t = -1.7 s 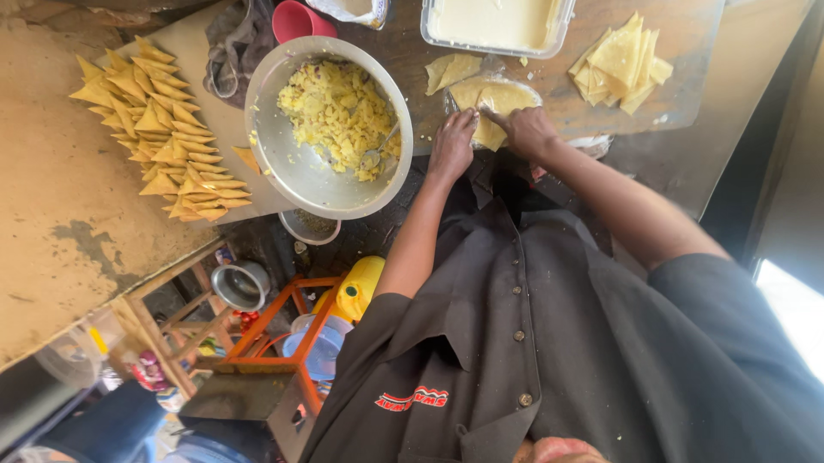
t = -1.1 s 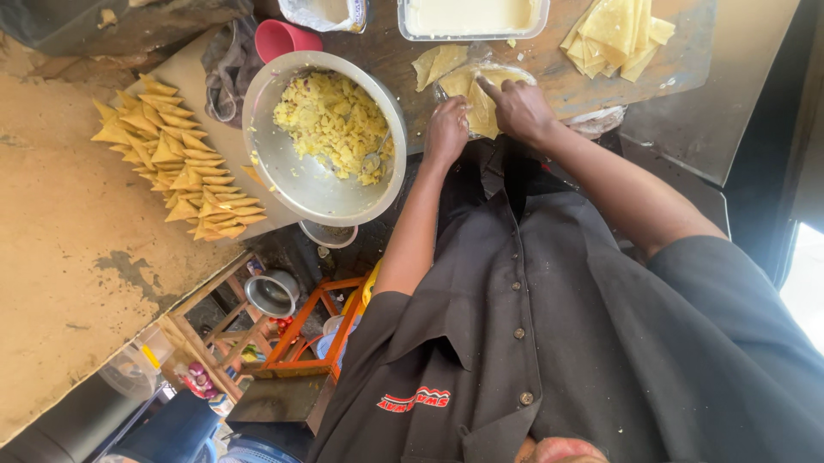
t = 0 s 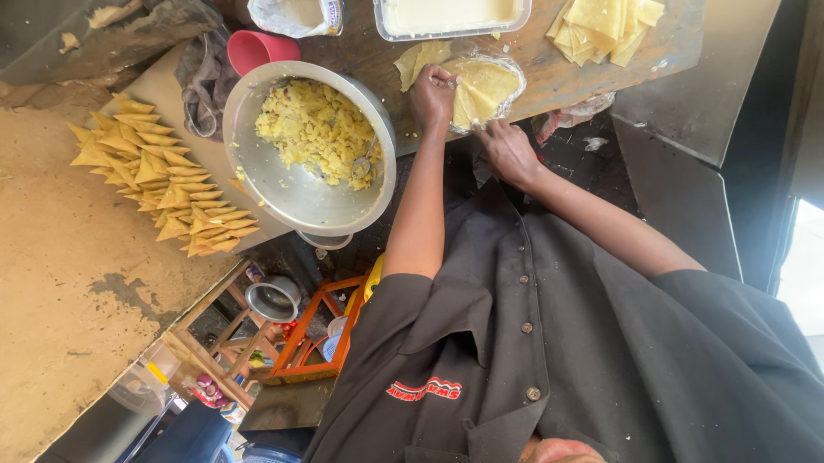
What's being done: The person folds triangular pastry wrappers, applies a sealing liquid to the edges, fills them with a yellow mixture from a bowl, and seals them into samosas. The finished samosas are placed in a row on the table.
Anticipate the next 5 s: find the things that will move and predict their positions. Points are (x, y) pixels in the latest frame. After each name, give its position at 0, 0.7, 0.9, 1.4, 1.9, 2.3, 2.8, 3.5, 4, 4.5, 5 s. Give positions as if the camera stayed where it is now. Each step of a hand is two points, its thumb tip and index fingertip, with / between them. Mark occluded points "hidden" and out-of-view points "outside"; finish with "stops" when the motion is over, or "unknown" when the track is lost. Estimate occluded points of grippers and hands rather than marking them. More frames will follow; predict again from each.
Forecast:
triangular pastry wrapper: (472, 103) (609, 26) (606, 27) hidden hidden hidden hidden hidden hidden hidden hidden
triangular pastry wrapper: hidden (470, 87) (470, 87) (470, 87) (472, 69) (456, 88) (450, 134) (476, 113) (474, 110) (467, 100) (478, 101)
left hand: (455, 79)/(448, 79) (440, 134)/(444, 133) (449, 132)/(452, 129) (461, 121)/(465, 123) (454, 103)/(444, 82) (403, 125)/(399, 109) (436, 127)/(441, 114) (442, 125)/(437, 114) (460, 137)/(469, 120) (466, 143)/(472, 120) (462, 138)/(469, 125)
right hand: (488, 144)/(477, 118) (606, 47)/(618, 33) (532, 90)/(531, 78) (510, 83)/(508, 68) (453, 99)/(451, 86) (395, 129)/(387, 109) outside (498, 106)/(499, 84) (492, 125)/(469, 102) (469, 67)/(457, 49) (454, 7)/(447, 2)

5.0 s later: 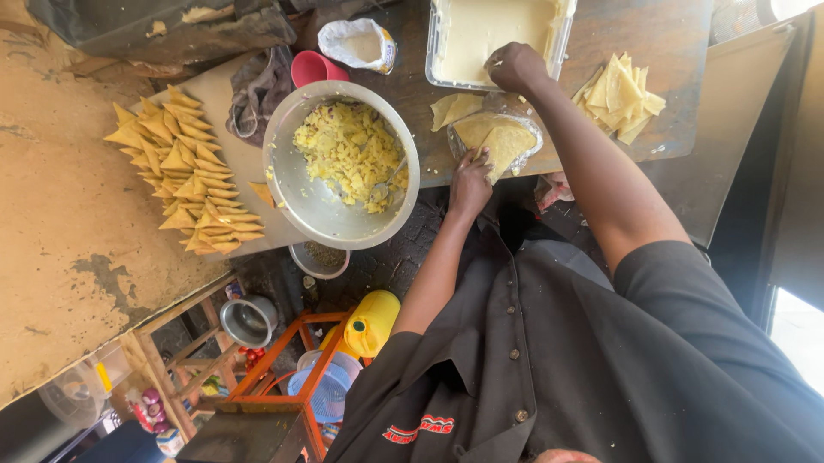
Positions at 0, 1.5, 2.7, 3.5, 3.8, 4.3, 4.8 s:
left hand: (483, 177)/(491, 167) (478, 158)/(485, 156) (488, 141)/(495, 126) (488, 146)/(494, 128) (487, 155)/(496, 136) (502, 133)/(495, 131) (501, 133)/(493, 134)
right hand: (493, 64)/(486, 59) (512, 189)/(497, 167) (528, 139)/(536, 131) (527, 137)/(541, 125) (530, 139)/(536, 133) (511, 161)/(507, 146) (509, 189)/(510, 168)

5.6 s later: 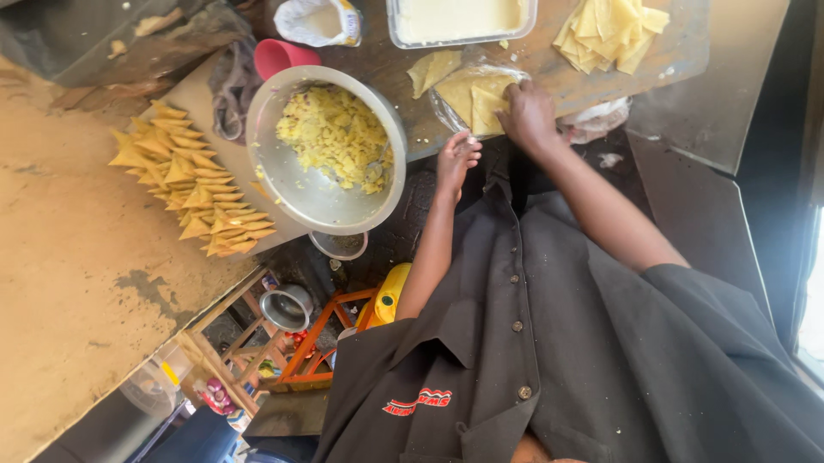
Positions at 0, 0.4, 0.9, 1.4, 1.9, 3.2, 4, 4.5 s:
triangular pastry wrapper: (489, 107) (539, 74) (384, 142) (305, 187) (293, 164) (363, 167) (273, 218) (256, 210)
left hand: (475, 142)/(473, 133) (468, 118)/(476, 104) (374, 155)/(380, 125) (276, 178)/(294, 163) (262, 157)/(287, 141) (335, 160)/(351, 137) (245, 209)/(263, 194) (232, 203)/(249, 186)
right hand: (500, 112)/(512, 99) (550, 69)/(563, 54) (397, 149)/(391, 131) (285, 251)/(246, 227) outside (376, 179)/(371, 152) (96, 425)/(22, 398) (27, 439)/outside

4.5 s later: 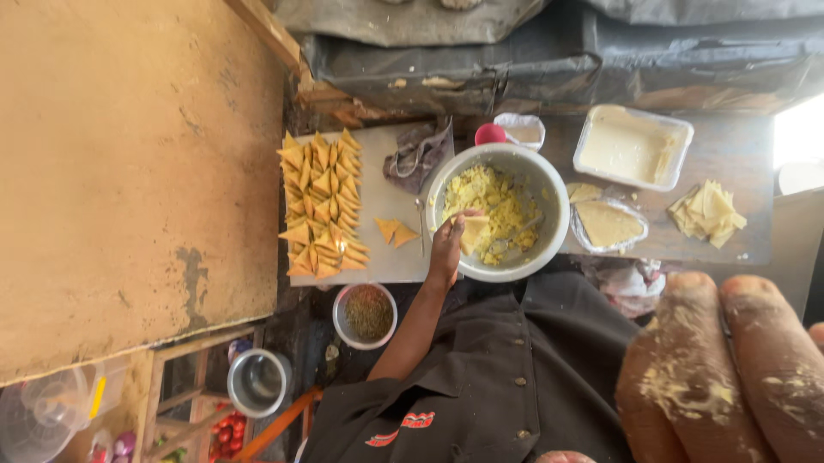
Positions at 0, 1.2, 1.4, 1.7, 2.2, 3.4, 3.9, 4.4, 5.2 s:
triangular pastry wrapper: (474, 231) (479, 224) (490, 227) (495, 228) (484, 234) (422, 255) (422, 249) (480, 233) (506, 219)
metal filling spoon: (518, 234) (518, 234) (518, 234) (518, 234) (518, 234) (494, 250) (506, 261) (524, 221) (527, 227)
left hand: (462, 217)/(476, 212) (463, 216)/(478, 205) (478, 218)/(489, 209) (482, 229)/(486, 218) (487, 259)/(485, 243) (449, 254)/(436, 250) (446, 250)/(430, 243) (497, 245)/(480, 221) (523, 236)/(508, 213)
right hand: (588, 240)/(568, 197) (481, 241)/(484, 232) (495, 232)/(495, 227) (503, 223)/(505, 215) (482, 251)/(468, 241) (511, 250)/(496, 242) (522, 266)/(517, 266) (551, 240)/(537, 233) (561, 253)/(543, 233)

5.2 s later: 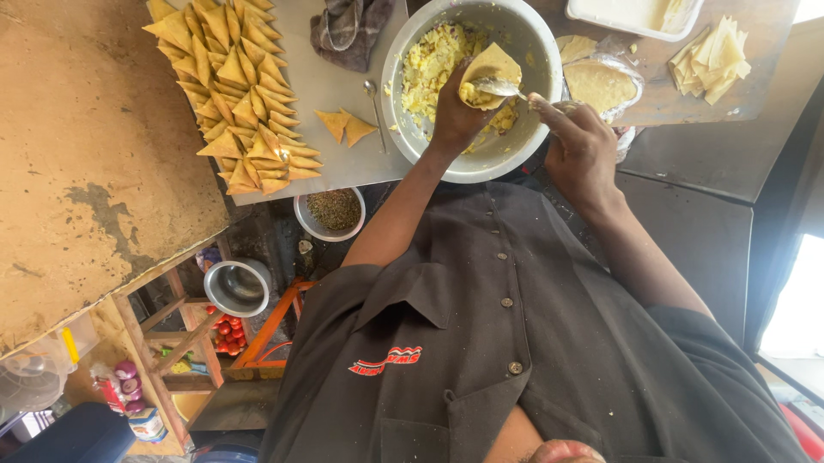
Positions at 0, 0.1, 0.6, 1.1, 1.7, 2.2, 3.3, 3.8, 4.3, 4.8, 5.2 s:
triangular pastry wrapper: (491, 76) (491, 79) (485, 90) (477, 100) (440, 79) (454, 89) (455, 64) outside outside outside outside
metal filling spoon: (521, 95) (541, 85) (523, 115) (530, 111) (518, 108) (484, 100) (491, 96) hidden hidden hidden hidden
left hand: (512, 99)/(494, 66) (507, 101)/(490, 62) (492, 110)/(486, 71) (486, 112)/(479, 75) (459, 100)/(444, 68) (458, 113)/(454, 74) (476, 94)/(461, 63) (585, 52)/(600, 3) (711, 11)/outside outside outside
right hand: (561, 124)/(540, 98) (563, 116)/(547, 95) (558, 129)/(542, 120) (566, 127)/(545, 108) (543, 121)/(526, 101) (523, 111)/(505, 96) (500, 109)/(493, 94) (585, 49)/(593, 20) outside outside outside

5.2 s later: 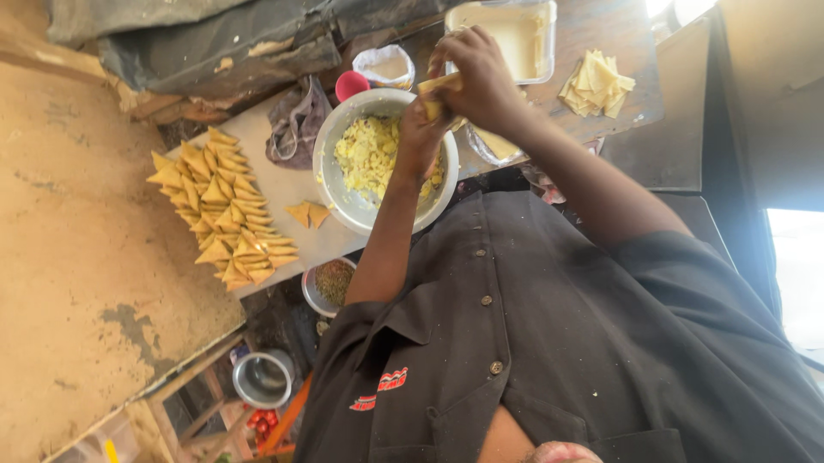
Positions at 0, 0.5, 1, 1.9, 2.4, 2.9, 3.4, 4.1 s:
triangular pastry wrapper: (439, 95) (478, 96) (487, 96) (431, 173) (451, 147) (444, 145) (437, 150) (444, 159)
left hand: (452, 105)/(454, 88) (479, 90)/(486, 83) (485, 90)/(492, 78) (440, 169)/(420, 156) (455, 154)/(449, 133) (440, 155)/(440, 135) (436, 161)/(442, 145) (443, 171)/(455, 143)
right hand: (434, 87)/(436, 70) (503, 90)/(510, 79) (512, 108)/(511, 101) (512, 67)/(510, 63) (526, 106)/(507, 103) (487, 171)/(465, 144) (487, 152)/(456, 131) (477, 182)/(442, 153)

